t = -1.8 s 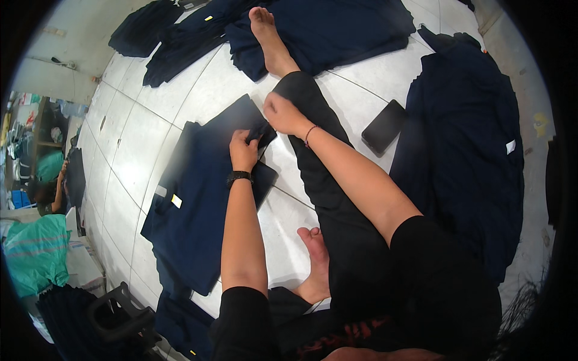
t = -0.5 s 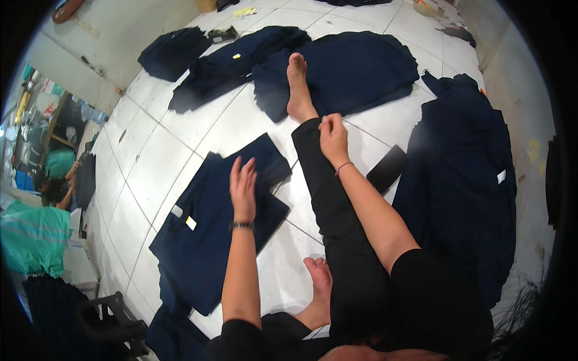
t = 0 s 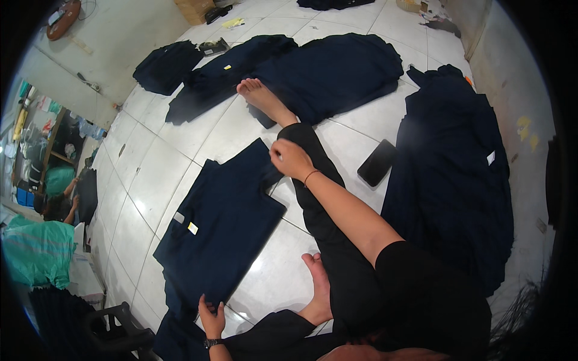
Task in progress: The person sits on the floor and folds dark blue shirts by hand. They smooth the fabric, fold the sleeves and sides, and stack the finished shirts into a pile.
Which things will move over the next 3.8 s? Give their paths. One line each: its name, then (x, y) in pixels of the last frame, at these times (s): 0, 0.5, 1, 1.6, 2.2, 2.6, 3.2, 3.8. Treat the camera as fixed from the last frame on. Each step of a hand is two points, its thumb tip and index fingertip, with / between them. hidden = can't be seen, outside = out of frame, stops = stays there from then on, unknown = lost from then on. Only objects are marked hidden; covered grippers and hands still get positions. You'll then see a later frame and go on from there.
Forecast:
stack of navy T-shirts: (219, 227) (220, 231) (223, 238) stops
clear plastic strip: hidden (278, 190) (277, 196) (264, 276) (264, 277) outside hidden hidden
left hand: (221, 304)/(205, 295) (214, 302)/(204, 303) (208, 298)/(196, 297) (261, 284)/(262, 285) (255, 295)/(252, 290) outside outside (201, 299)/(202, 307)
right hand: (273, 153)/(274, 152) (271, 173)/(273, 172) (277, 187)/(279, 190) (267, 265)/(266, 268) (264, 256)/(266, 256) (278, 198)/(286, 192) (281, 199)/(287, 194) (271, 195)/(280, 197)

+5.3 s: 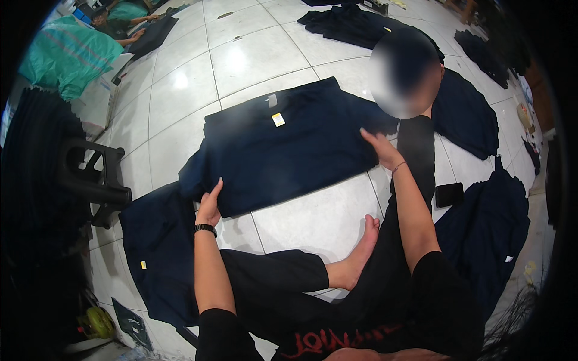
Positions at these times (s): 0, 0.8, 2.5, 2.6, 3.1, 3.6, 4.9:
stack of navy T-shirts: (287, 153) (285, 160) (291, 168) (290, 167) (291, 166) (291, 165) (283, 121)
left hand: (219, 179)/(224, 180) (215, 187)/(226, 192) (215, 139)/(208, 140) (212, 138)/(207, 140) (213, 141)/(205, 144) (213, 143)/(206, 144) (236, 135)/(224, 124)
right hand: (364, 129)/(363, 135) (363, 126)/(358, 139) (340, 103)/(340, 102) (339, 103)/(339, 102) (339, 101)/(341, 98) (342, 97)/(349, 94) (324, 108)/(322, 97)

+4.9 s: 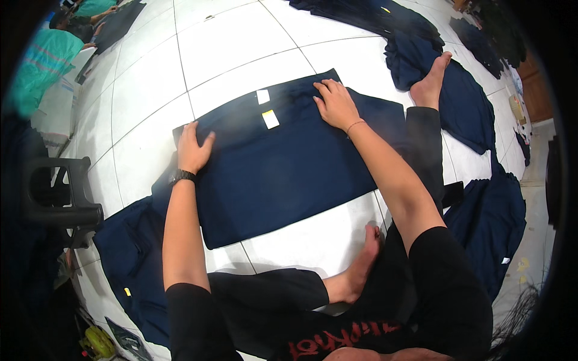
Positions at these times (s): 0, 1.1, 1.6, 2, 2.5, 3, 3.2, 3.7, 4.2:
stack of navy T-shirts: (275, 108) (275, 108) (275, 108) (275, 108) (275, 108) (281, 147) (288, 141) (287, 132) (270, 144)
bunch of navy T-shirts: (282, 171) (284, 164) (290, 197) (314, 257) stops
left hand: (212, 135)/(197, 121) (216, 152)/(217, 141) (231, 247)/(231, 234) (263, 256)/(252, 226) (209, 220)/(198, 226) (205, 217)/(197, 221) (208, 216)/(200, 220) (198, 213)/(194, 209) (190, 186)/(190, 196)
right hand: (318, 99)/(315, 85) (323, 112)/(317, 102) (386, 194)/(383, 185) (361, 212)/(361, 197) (366, 164)/(373, 167) (373, 154)/(377, 156) (375, 157)/(379, 155) (382, 149)/(385, 144) (363, 124)/(375, 135)

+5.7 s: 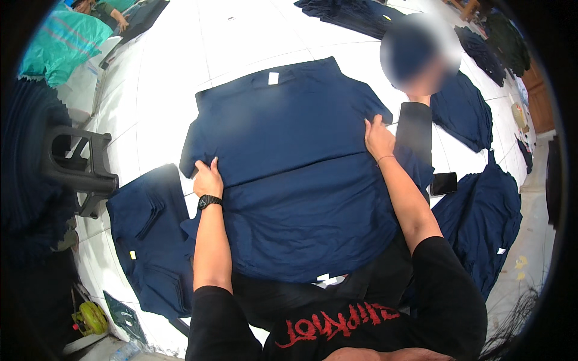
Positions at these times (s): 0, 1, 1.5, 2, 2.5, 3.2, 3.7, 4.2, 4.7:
stack of navy T-shirts: (287, 125) (290, 121) (290, 121) (300, 120) (285, 123) (297, 127) (291, 122) (290, 126) (287, 131)
left hand: (212, 158)/(203, 167) (280, 163)/(262, 139) (284, 175)/(276, 149) (331, 171)/(328, 148) (328, 171)/(327, 158) (350, 174)/(361, 154) (307, 164)/(299, 163) (255, 87)/(246, 86) (268, 88)/(265, 83)
right hand: (369, 121)/(377, 122) (333, 143)/(336, 119) (352, 138)/(356, 133) (365, 120)/(369, 132) (359, 120)/(365, 123) (363, 135)/(371, 128) (326, 160)/(329, 157) (301, 81)/(305, 78) (291, 77)/(294, 74)

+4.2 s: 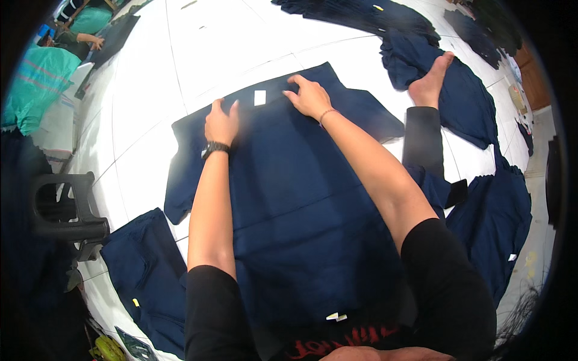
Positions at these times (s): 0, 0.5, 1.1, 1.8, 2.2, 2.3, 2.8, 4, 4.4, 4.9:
stack of navy T-shirts: (280, 149) (277, 156) (267, 159) (271, 149) (274, 148) (276, 146) (274, 150) (274, 150) (274, 151) (279, 151)
left hand: (233, 107)/(223, 107) (249, 108)/(245, 102) (225, 135)/(213, 113) (167, 167)/(158, 165) (158, 181)/(146, 175) (167, 187)/(154, 178) (174, 172)/(165, 162) (218, 232)/(207, 239) (229, 238)/(225, 237) (229, 233)/(224, 240)
right hand: (286, 94)/(291, 89) (274, 90)/(278, 86) (268, 111)/(263, 103) (211, 143)/(204, 129) unknown

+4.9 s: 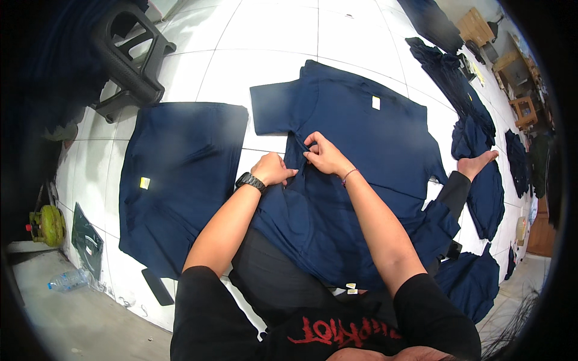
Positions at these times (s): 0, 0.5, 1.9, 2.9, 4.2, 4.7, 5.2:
left hand: (293, 173)/(282, 176) (292, 169)/(283, 167) (294, 171)/(298, 165) (300, 165)/(288, 175) (297, 176)/(292, 179) (287, 181)/(292, 177) (295, 171)/(288, 174)

